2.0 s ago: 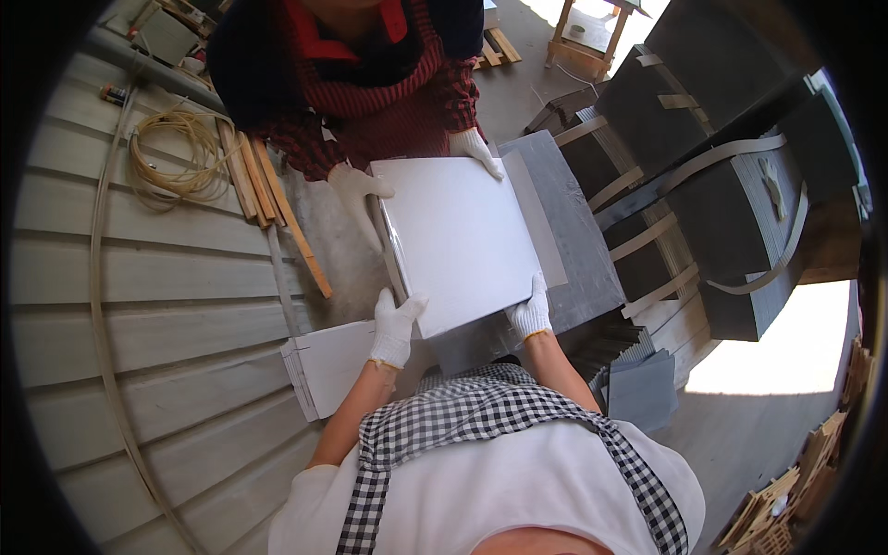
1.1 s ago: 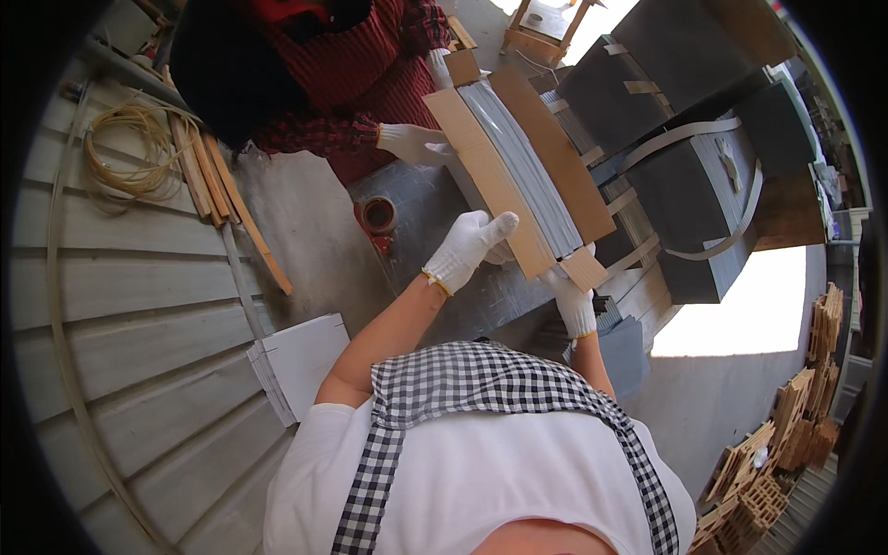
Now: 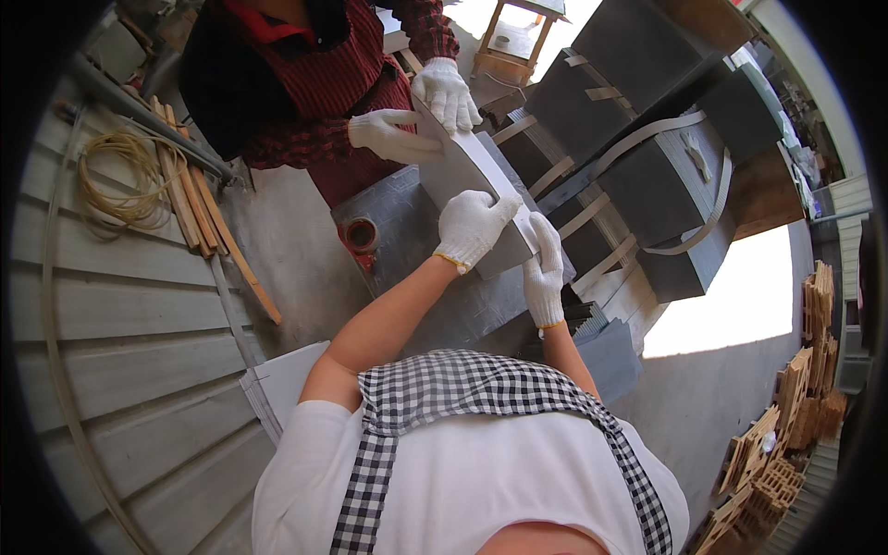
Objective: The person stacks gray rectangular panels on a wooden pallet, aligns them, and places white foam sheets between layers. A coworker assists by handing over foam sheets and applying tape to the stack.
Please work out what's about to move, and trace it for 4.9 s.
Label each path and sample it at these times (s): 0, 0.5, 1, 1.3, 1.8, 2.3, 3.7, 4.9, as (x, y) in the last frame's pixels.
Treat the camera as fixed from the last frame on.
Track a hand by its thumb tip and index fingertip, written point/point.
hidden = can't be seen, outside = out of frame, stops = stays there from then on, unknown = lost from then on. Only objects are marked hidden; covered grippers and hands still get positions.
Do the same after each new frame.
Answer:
left hand: (515, 200)/(493, 225) (530, 197)/(502, 209) (536, 206)/(517, 205) (541, 197)/(522, 198) (543, 190)/(525, 186) (478, 155)/(425, 125) (440, 112)/(451, 116) (439, 105)/(448, 109)
right hand: (521, 249)/(532, 219) (542, 242)/(536, 220) (535, 234)/(538, 221) (508, 239)/(539, 210) (507, 238)/(534, 211) (501, 237)/(529, 212) (502, 243)/(535, 214) (489, 254)/(527, 240)

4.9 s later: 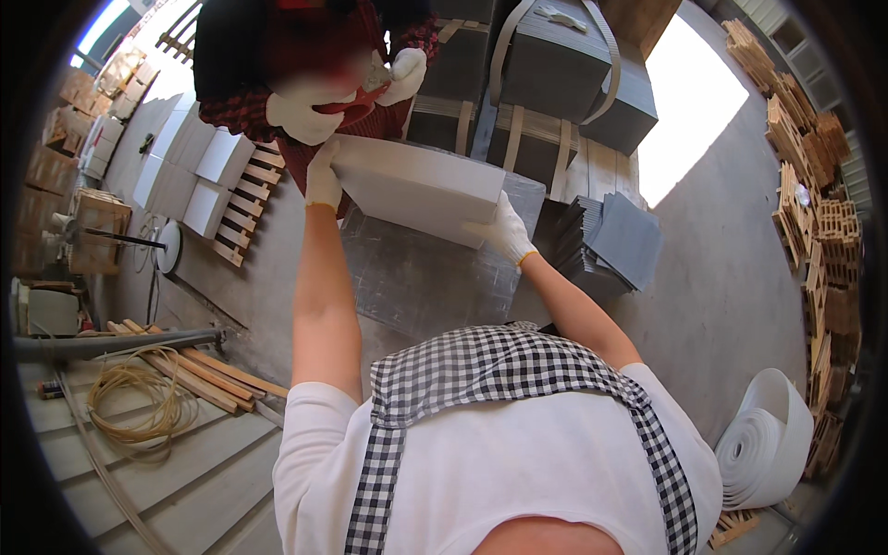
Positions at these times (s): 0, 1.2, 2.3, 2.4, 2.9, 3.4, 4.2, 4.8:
white cardboard box: (416, 190) (419, 188) (422, 184) (418, 184) (409, 181) (411, 184) (403, 195) (397, 224)
left hand: (331, 142)/(341, 140) (333, 137)/(345, 134) (327, 137)/(343, 135) (320, 139)/(338, 140) (456, 169)/(435, 149) (504, 169)/(483, 171) (486, 184)/(403, 186) (476, 217)/(414, 253)
right hand: (464, 225)/(485, 190) (521, 293)/(528, 280) (469, 207)/(495, 173) (470, 208)/(494, 176) (470, 205)/(490, 177) (485, 215)/(483, 200) (464, 204)/(442, 223) (466, 225)/(448, 242)

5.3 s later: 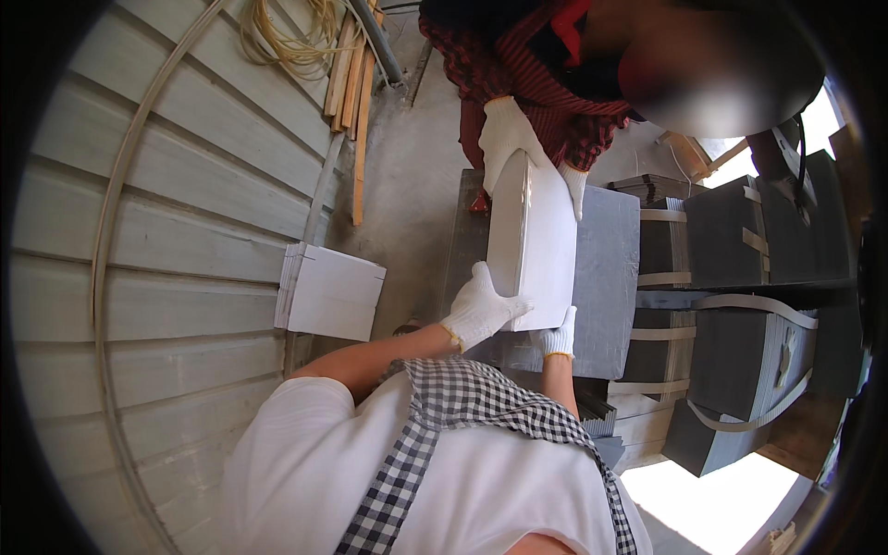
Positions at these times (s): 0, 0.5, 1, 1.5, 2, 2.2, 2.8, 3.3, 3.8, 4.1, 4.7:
white cardboard box: (534, 243) (518, 222) (492, 141) (505, 86) (519, 44) (515, 39) (508, 40) (511, 39) (513, 45) (513, 36) (517, 32)
left hand: (529, 304)/(487, 273) (460, 270)/(456, 248) (428, 136)/(439, 144) (465, 79)/(470, 90) (501, 37)/(499, 52) (501, 29)/(497, 43) (498, 35)/(494, 44) (503, 33)/(497, 36) (496, 61)/(494, 73) (497, 52)/(495, 65) (487, 55)/(478, 67)
right hand: (575, 306)/(554, 290) (594, 310)/(577, 297) (540, 252)/(537, 251) (492, 169)/(512, 193) (514, 99)/(507, 115) (498, 95)/(484, 99) (488, 78)/(480, 89) (499, 67)/(492, 78) (517, 65)/(512, 72) (517, 52)/(512, 60) (506, 49)/(507, 64)

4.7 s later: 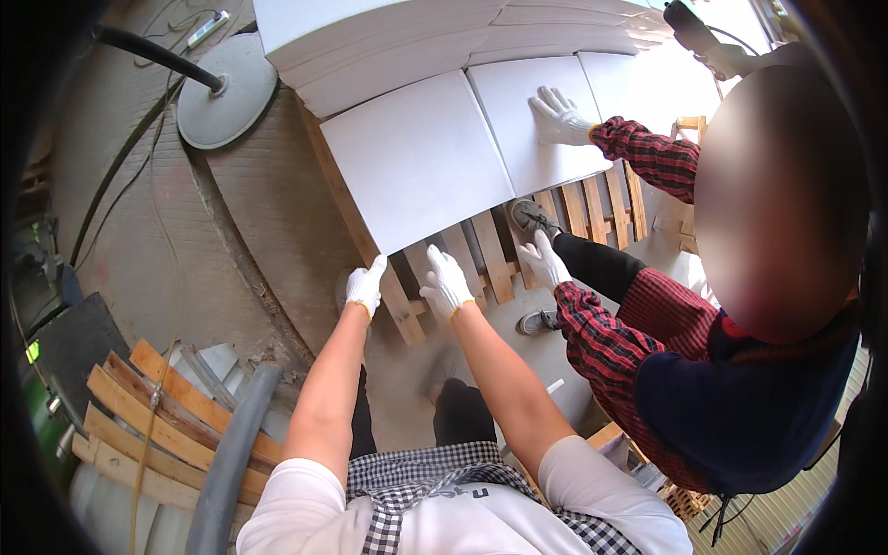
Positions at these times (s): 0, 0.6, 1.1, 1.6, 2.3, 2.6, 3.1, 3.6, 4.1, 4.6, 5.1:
left hand: (385, 260)/(371, 274) (467, 430)/(445, 408) (455, 469)/(444, 448) (533, 516)/(532, 498) outside/(557, 547) (580, 545)/(577, 536) (596, 511)/(590, 514) (595, 514)/(589, 512) (627, 506)/(620, 504) (630, 507)/(623, 504) (652, 490)/(645, 488)
right hand: (431, 249)/(435, 255) (550, 451)/(547, 440) (473, 522)/(464, 514) (462, 550)/(455, 545) outside outside/(499, 554) (558, 542)/(555, 539) (579, 531)/(575, 528) (590, 523)/(586, 521) (625, 504)/(621, 501) (698, 472)/(706, 467)

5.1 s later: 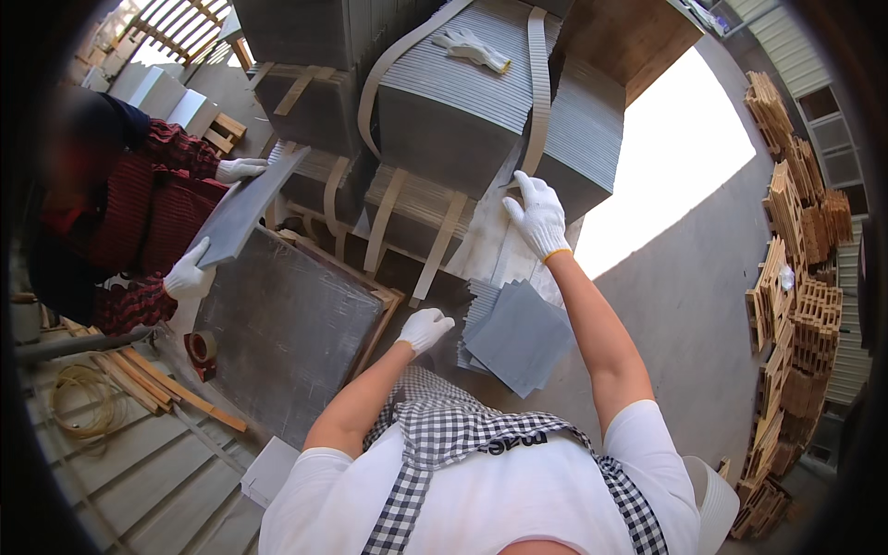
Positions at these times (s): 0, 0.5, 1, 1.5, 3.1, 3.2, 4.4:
gray rectangular panel: (444, 143) (444, 143) (434, 141) (428, 167) (559, 202) (560, 201) (552, 202)
left hand: (451, 322)/(441, 326) (445, 197)/(445, 207) (427, 102)/(379, 87) (437, 95)/(413, 65) (455, 82)/(437, 56) (455, 82)/(437, 57) (468, 83)/(451, 68)
right hand: (507, 203)/(520, 177) (462, 131)/(459, 106) (463, 131)/(455, 111) (420, 159)/(423, 162) (565, 199)/(564, 200) (563, 200)/(562, 201) (522, 82)/(535, 66)

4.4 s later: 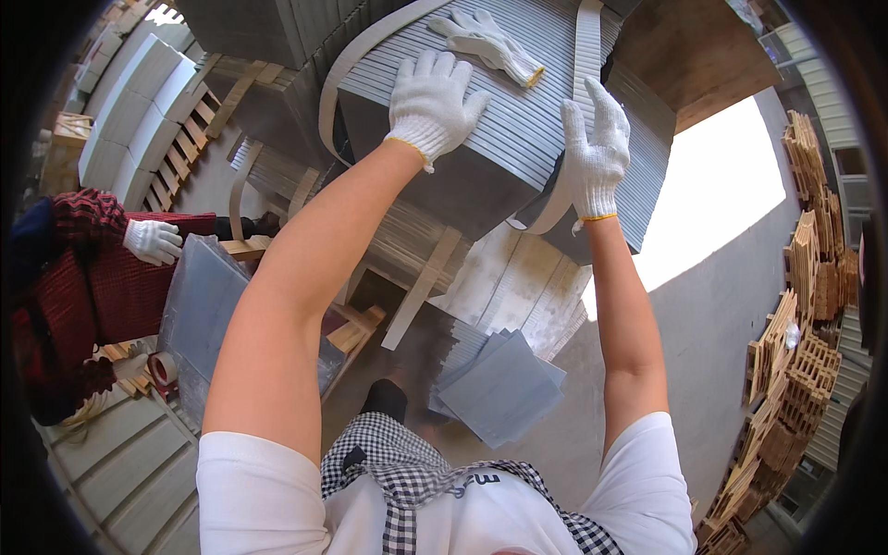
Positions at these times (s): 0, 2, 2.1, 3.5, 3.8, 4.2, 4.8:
left hand: (484, 94)/(464, 68) (252, 362)/(253, 364) (242, 354)/(239, 353) unknown
right hand: (567, 108)/(591, 86) (419, 376)/(424, 365) (423, 381)/(428, 369) (438, 372)/(445, 362) (416, 373)/(422, 363) (408, 372)/(416, 361) (415, 384)/(421, 373)

